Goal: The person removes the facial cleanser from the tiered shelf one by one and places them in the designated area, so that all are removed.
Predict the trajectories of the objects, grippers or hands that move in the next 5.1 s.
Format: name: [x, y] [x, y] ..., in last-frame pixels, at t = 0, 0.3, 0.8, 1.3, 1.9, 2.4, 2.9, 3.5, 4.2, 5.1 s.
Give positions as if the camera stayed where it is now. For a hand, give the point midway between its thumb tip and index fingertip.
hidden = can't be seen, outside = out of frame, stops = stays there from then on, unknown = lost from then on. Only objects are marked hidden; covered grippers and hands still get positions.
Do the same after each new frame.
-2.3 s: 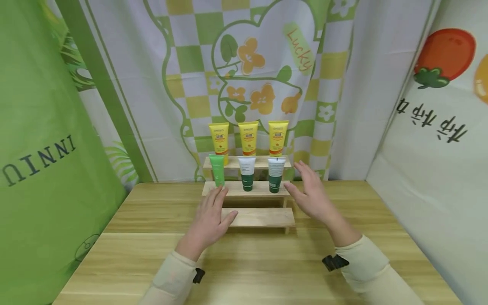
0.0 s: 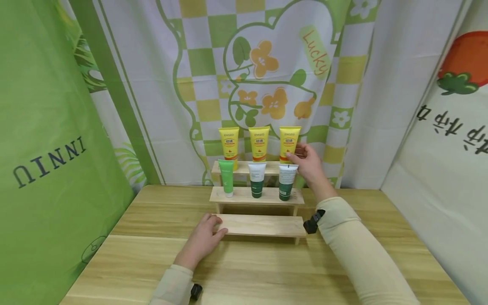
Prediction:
yellow cleanser tube: [288, 144] [289, 144] [300, 144] [325, 154] [352, 181] [363, 206] [367, 220] [370, 224] [373, 228] [373, 228]
right hand: [293, 149] [293, 149] [304, 149] [329, 156] [359, 181] [369, 203] [374, 215] [376, 217] [375, 204] [293, 149]

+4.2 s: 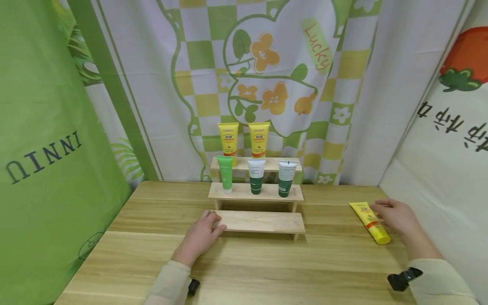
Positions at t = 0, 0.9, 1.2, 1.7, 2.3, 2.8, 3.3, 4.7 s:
yellow cleanser tube: [258, 140] [258, 140] [258, 140] [258, 141] [264, 141] [280, 135] [305, 141] [351, 211]
right hand: [374, 201] [293, 146] [279, 140] [266, 139] [270, 137] [287, 129] [314, 133] [354, 198]

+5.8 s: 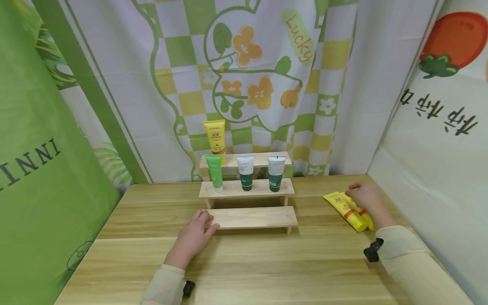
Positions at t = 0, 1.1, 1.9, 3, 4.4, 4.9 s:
yellow cleanser tube: [216, 139] [216, 139] [214, 139] [222, 137] [316, 153] [323, 185]
right hand: [349, 190] [275, 148] [227, 131] [231, 123] [325, 139] [327, 169]

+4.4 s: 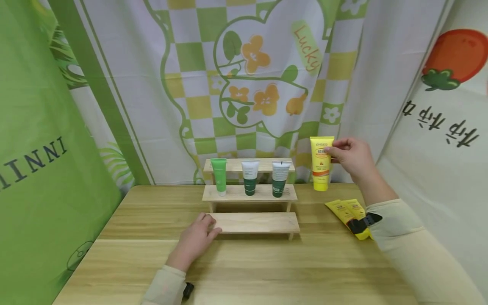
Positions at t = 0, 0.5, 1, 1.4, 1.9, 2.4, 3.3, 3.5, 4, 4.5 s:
yellow cleanser tube: [321, 163] [327, 193] [332, 208] [335, 214] [337, 218] [344, 216] stops
white and dark green tube: [279, 179] [279, 179] [279, 179] [279, 179] [279, 179] [279, 179] [284, 178] [295, 175] [320, 194] [324, 217]
right hand: [330, 147] [331, 176] [332, 191] [331, 198] [333, 201] [314, 176] [290, 172] [301, 170] [323, 184] [322, 207]

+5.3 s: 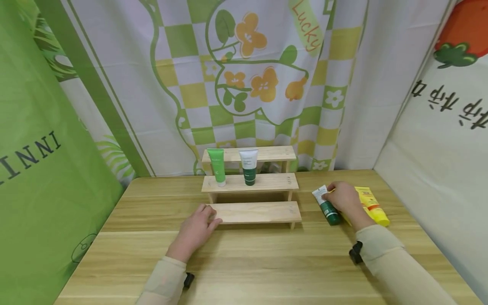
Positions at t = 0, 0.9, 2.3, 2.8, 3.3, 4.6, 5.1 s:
white and dark green tube: [249, 168] [249, 168] [288, 162] [324, 173] [316, 202] [310, 208] [310, 208]
right hand: [327, 193] [294, 165] [296, 154] [328, 163] [318, 190] [322, 175] [260, 168]

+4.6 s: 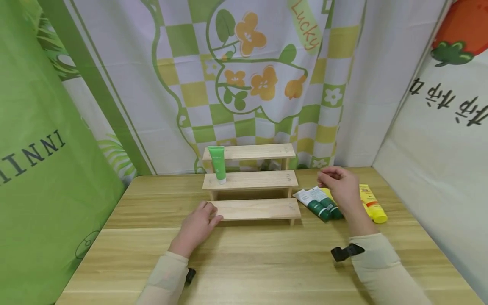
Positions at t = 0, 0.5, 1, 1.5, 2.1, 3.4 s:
light green tube: [218, 164] [218, 164] [218, 164] [219, 164] [242, 164] [309, 212]
right hand: [321, 172] [259, 165] [228, 158] [223, 160] [248, 160] [308, 203]

